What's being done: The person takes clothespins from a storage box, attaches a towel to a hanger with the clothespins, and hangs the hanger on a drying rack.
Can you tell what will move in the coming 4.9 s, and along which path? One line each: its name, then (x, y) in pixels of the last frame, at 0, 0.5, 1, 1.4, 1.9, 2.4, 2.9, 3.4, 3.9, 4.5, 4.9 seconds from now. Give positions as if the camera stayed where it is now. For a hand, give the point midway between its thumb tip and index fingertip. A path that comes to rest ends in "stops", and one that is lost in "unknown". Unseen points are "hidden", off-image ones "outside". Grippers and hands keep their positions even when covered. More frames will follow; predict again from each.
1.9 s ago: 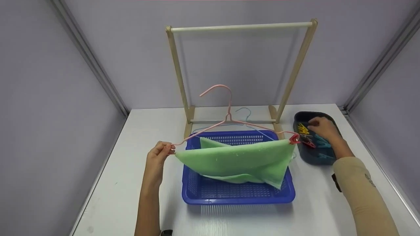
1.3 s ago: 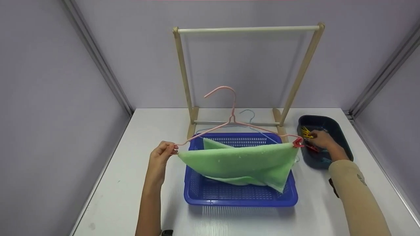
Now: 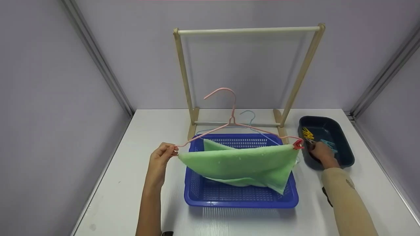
right hand: (311, 152) (312, 151) (310, 146) (311, 139) (314, 137) (311, 138) (311, 141) (312, 140) (312, 142) (307, 146) (304, 146)

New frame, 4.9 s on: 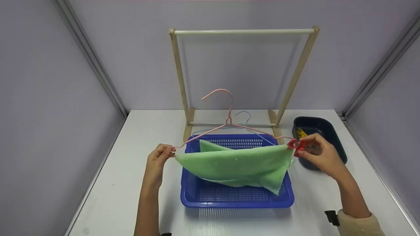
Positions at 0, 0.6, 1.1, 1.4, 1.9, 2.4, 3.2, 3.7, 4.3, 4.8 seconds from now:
red clothespin: (300, 149) (300, 151) (299, 153) (294, 154) (288, 156) (281, 158) (271, 158) (266, 159) stops
right hand: (299, 147) (299, 149) (297, 151) (293, 153) (286, 155) (281, 156) (271, 156) (265, 157) stops

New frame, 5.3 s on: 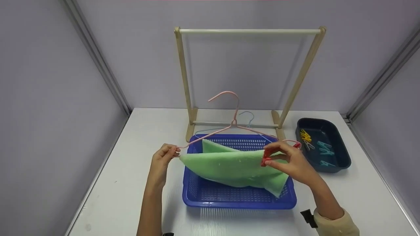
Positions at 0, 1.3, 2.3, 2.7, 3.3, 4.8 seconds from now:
red clothespin: (265, 158) (255, 159) (250, 157) (248, 158) (246, 158) (234, 161)
right hand: (266, 156) (255, 155) (250, 154) (247, 155) (246, 155) (233, 158)

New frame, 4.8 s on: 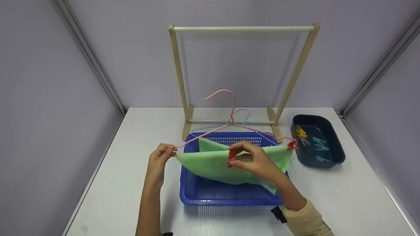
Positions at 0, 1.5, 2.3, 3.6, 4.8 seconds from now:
red clothespin: (230, 159) (227, 160) (225, 161) (219, 161) (216, 160)
right hand: (229, 156) (226, 158) (224, 158) (219, 159) (214, 159)

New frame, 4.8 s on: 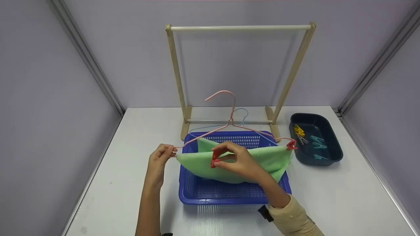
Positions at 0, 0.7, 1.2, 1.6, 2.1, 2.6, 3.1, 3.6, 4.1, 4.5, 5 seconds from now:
light green towel: (231, 175) (230, 175) (230, 175) (230, 176) (229, 177) (230, 177) (230, 175) (229, 176) (247, 163) stops
red clothespin: (214, 159) (213, 159) (211, 158) (209, 158) (205, 159) (205, 156) (202, 154) (197, 152) (191, 154) (188, 155) (185, 155)
right hand: (213, 158) (211, 157) (209, 157) (207, 157) (204, 158) (203, 155) (202, 152) (198, 150) (191, 153) (188, 155) (185, 155)

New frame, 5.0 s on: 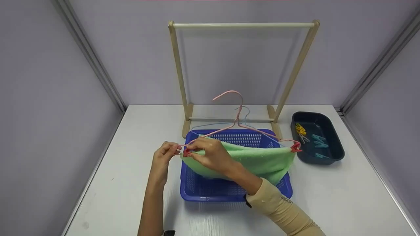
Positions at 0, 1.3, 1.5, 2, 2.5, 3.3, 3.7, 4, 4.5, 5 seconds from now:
light green towel: (249, 163) (249, 164) (253, 163) (234, 169) (238, 167) stops
right hand: (186, 153) (183, 155) (191, 152) (213, 149) (232, 147) (278, 139) (297, 135) (298, 137) (297, 145) (297, 146)

